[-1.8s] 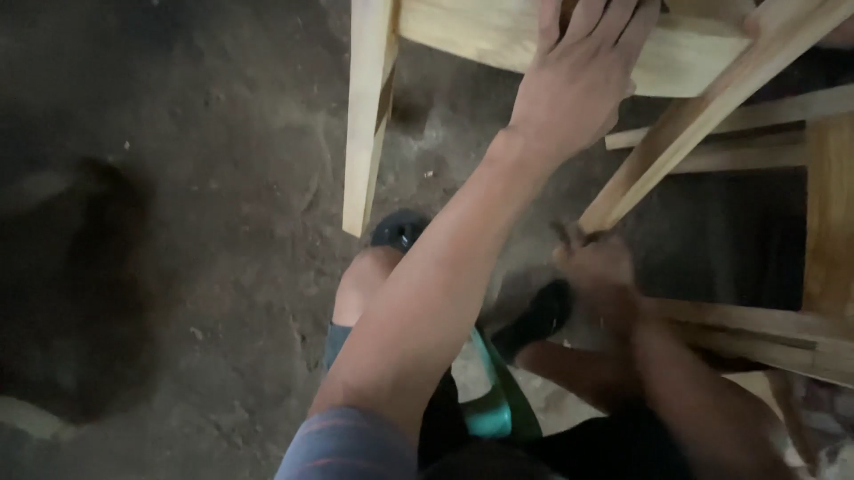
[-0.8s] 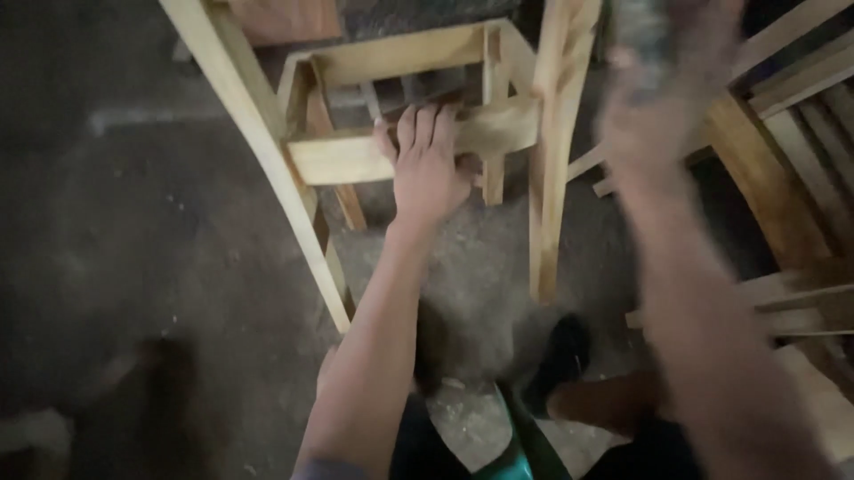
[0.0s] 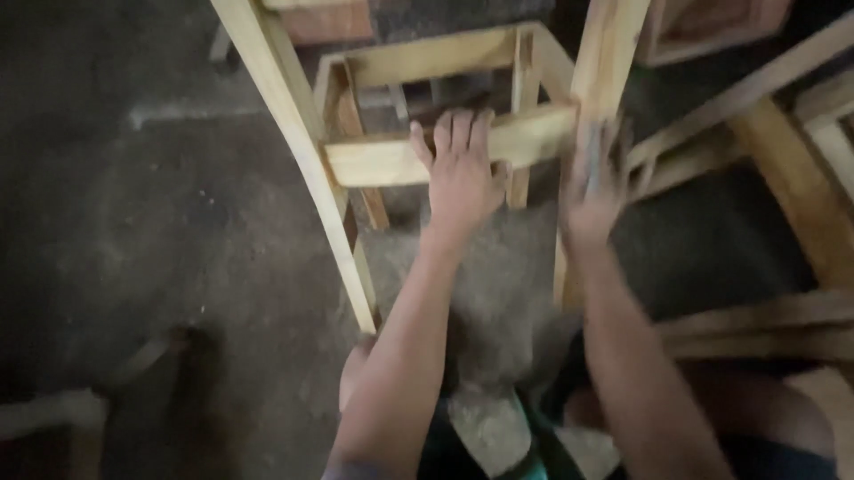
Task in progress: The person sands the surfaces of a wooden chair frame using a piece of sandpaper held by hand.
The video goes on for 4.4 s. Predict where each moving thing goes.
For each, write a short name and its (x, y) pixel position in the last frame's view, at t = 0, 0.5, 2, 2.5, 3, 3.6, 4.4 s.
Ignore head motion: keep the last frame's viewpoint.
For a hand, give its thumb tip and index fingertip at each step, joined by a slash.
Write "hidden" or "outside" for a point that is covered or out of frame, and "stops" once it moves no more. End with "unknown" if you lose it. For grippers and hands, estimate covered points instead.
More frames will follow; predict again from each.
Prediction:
light wooden chair frame: (447, 149) (461, 140) (460, 141) (441, 140) (461, 148) (468, 173) (516, 326)
worn folded sandpaper: (596, 157) (587, 170) (588, 172) (592, 162) (574, 165) (565, 260) (568, 354)
left hand: (503, 169)/(486, 117) (515, 163)/(479, 111) (513, 175)/(483, 123) (507, 174)/(480, 122) (514, 172)/(484, 118) (513, 175)/(489, 120) (546, 355)/(549, 360)
right hand: (581, 155)/(594, 121) (570, 169)/(596, 141) (567, 173)/(577, 149) (568, 167)/(577, 133) (556, 184)/(576, 150) (557, 263)/(565, 242) (557, 371)/(585, 347)

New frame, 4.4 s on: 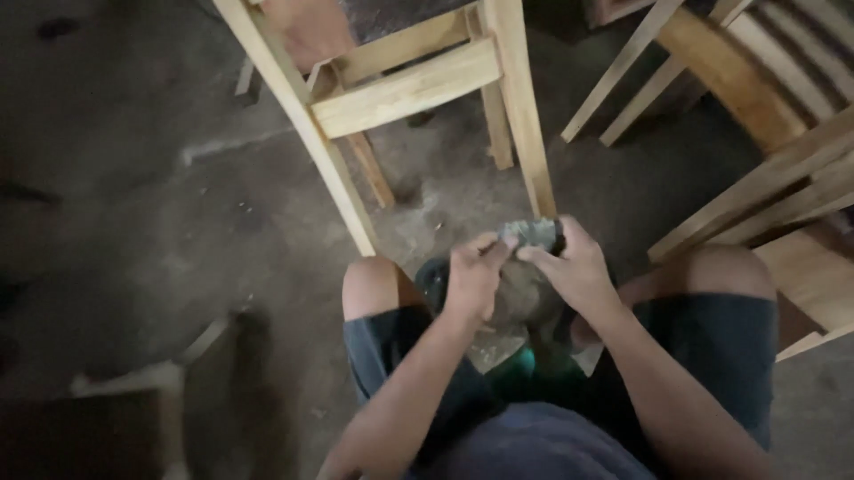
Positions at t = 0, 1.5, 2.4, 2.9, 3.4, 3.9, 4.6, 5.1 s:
light wooden chair frame: (407, 91) (407, 91) (407, 91) (407, 91) (407, 91) (407, 91) (407, 91) (425, 97)
worn folded sandpaper: (530, 236) (501, 269) (559, 230) (517, 251) (514, 239) (517, 242) (531, 212) outside
left hand: (511, 239)/(517, 246) (492, 267)/(501, 256) (465, 240)/(461, 238) (506, 274)/(521, 256) (515, 254)/(518, 249) (527, 254)/(518, 258) (526, 202)/(528, 210) (491, 115)/(461, 62)
right hand: (522, 250)/(545, 230) (514, 243)/(527, 237) (587, 205)/(589, 205) (533, 219)/(550, 227) (527, 221)/(546, 212) (533, 223)/(525, 225) (523, 241)/(526, 181) (559, 2)/outside

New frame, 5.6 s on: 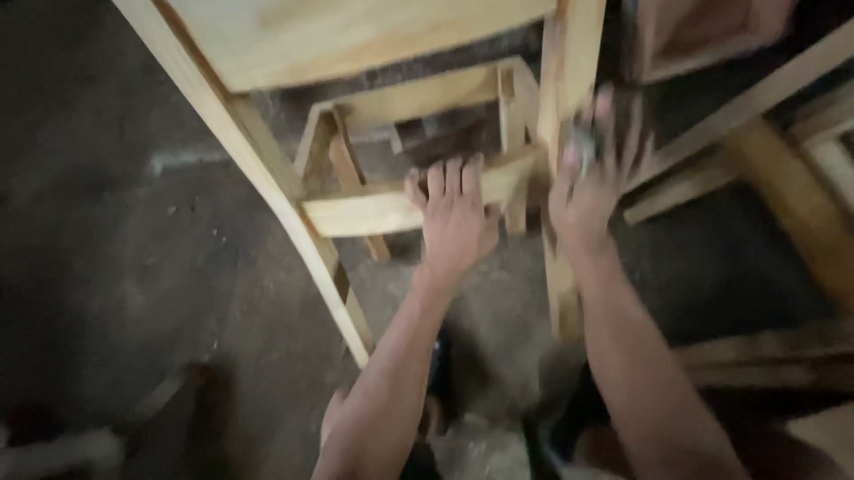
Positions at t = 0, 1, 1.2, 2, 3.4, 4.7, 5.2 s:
light wooden chair frame: (420, 200) (426, 203) (422, 204) (426, 199) (434, 216) (420, 226) (388, 283)
worn folded sandpaper: (582, 144) (582, 124) (584, 164) (585, 274) (567, 282) (554, 70) (582, 130)
left hand: (503, 209)/(476, 157) (505, 212)/(478, 162) (501, 213)/(475, 159) (502, 204)/(474, 154) (509, 222)/(481, 171) (487, 235)/(476, 192) outside
right hand: (577, 139)/(588, 93) (575, 131)/(580, 91) (575, 148)/(577, 108) (583, 268)/(590, 245) (560, 309)/(564, 284) (530, 81)/(551, 18) (565, 139)/(592, 70)

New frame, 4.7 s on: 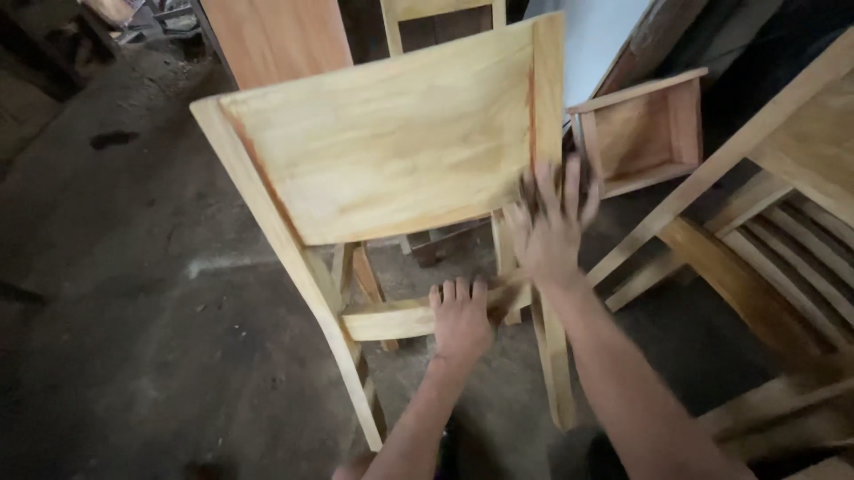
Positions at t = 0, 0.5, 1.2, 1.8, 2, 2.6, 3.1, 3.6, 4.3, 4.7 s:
light wooden chair frame: (434, 307) (433, 333) (434, 327) (422, 351) (405, 364) (456, 336) (454, 335) (457, 311) (457, 347) (409, 369)
worn folded sandpaper: (528, 193) (552, 232) (539, 110) (533, 97) (472, 216) (365, 238) (339, 151) (408, 314) (526, 308) (473, 326)
left hand: (489, 314)/(478, 278) (426, 143)/(391, 113) (396, 105)/(382, 91) (396, 128)/(374, 108) (391, 145)/(369, 113) (337, 283)/(352, 279) (349, 283)/(358, 281) (353, 277)/(360, 263) (351, 282)/(345, 270) (270, 344)/(276, 345)
right hand: (513, 201)/(523, 162) (541, 238)/(553, 195) (529, 140)/(541, 92) (502, 132)/(525, 70) (465, 224)/(477, 168) (369, 238)/(345, 214) (344, 187)/(322, 153) (409, 331)/(407, 304) (526, 317)/(529, 312) (466, 329)/(477, 316)

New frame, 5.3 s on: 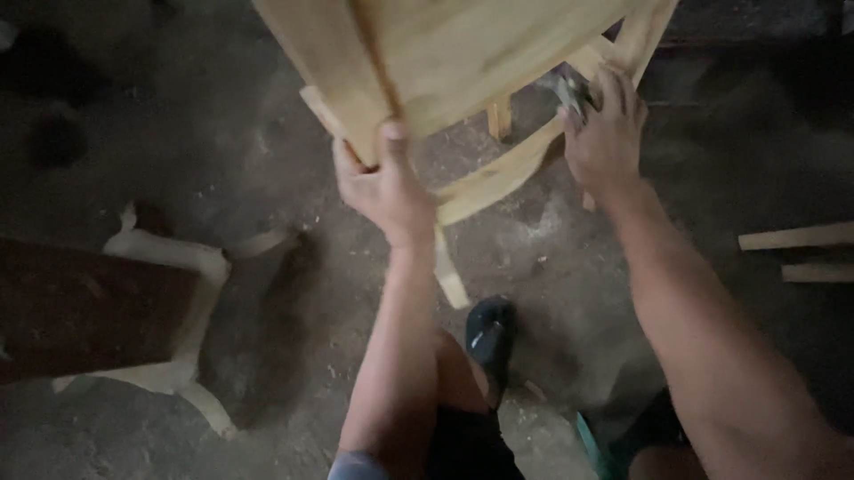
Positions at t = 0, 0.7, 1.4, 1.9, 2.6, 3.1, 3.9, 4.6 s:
light wooden chair frame: (507, 167) (624, 152) (545, 125) (535, 107) (544, 84) (534, 67) (550, 50) (558, 86)
worn folded sandpaper: (572, 93) (563, 226) (555, 271) (561, 264) (550, 146) (495, 63) outside (557, 215)
left hand: (392, 115)/(376, 111) (558, 117)/(519, 105) (474, 142)/(445, 123) (460, 141)/(454, 134) (456, 139)/(477, 120) (469, 147)/(485, 134) (491, 135)/(505, 117) (494, 129)/(491, 119)
right hand: (564, 116)/(579, 89) (574, 234)/(568, 214) (557, 259)/(549, 249) (570, 261)/(564, 252) (554, 163)/(548, 174) (501, 106)/(506, 59) outside (547, 216)/(552, 183)

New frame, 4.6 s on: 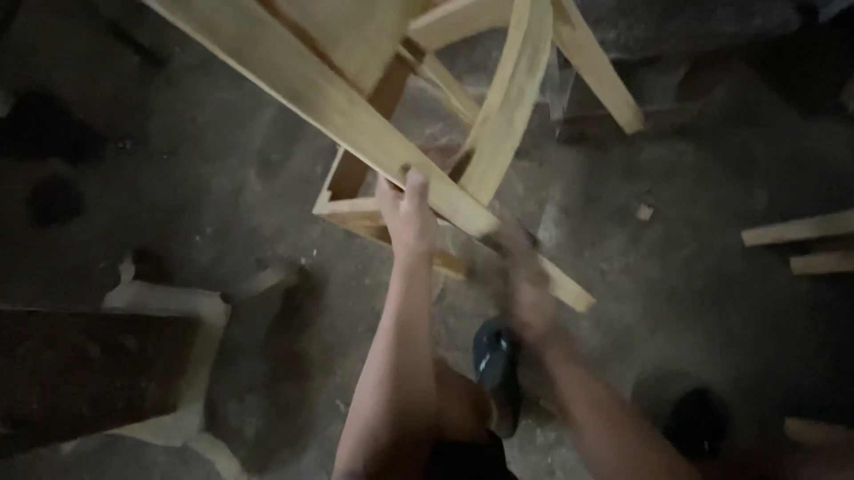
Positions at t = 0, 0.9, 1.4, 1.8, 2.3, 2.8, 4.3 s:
light wooden chair frame: (480, 107) (473, 155) (497, 157) (504, 170) (616, 174) (674, 183) (655, 139)
worn folded sandpaper: (504, 237) (561, 301) (556, 270) (604, 294) (716, 308) hidden (844, 139)
left hand: (421, 161)/(424, 149) (417, 191)/(411, 186) (458, 179)/(442, 173) (533, 184)/(505, 154) (694, 253)/(657, 215) outside/(813, 189) (424, 155)/(436, 166)
right hand: (493, 239)/(495, 205) (548, 279)/(542, 283) (560, 272)/(562, 261) (617, 299)/(613, 278) (716, 316)/(699, 307) (686, 294)/(697, 277) (819, 141)/(785, 149)

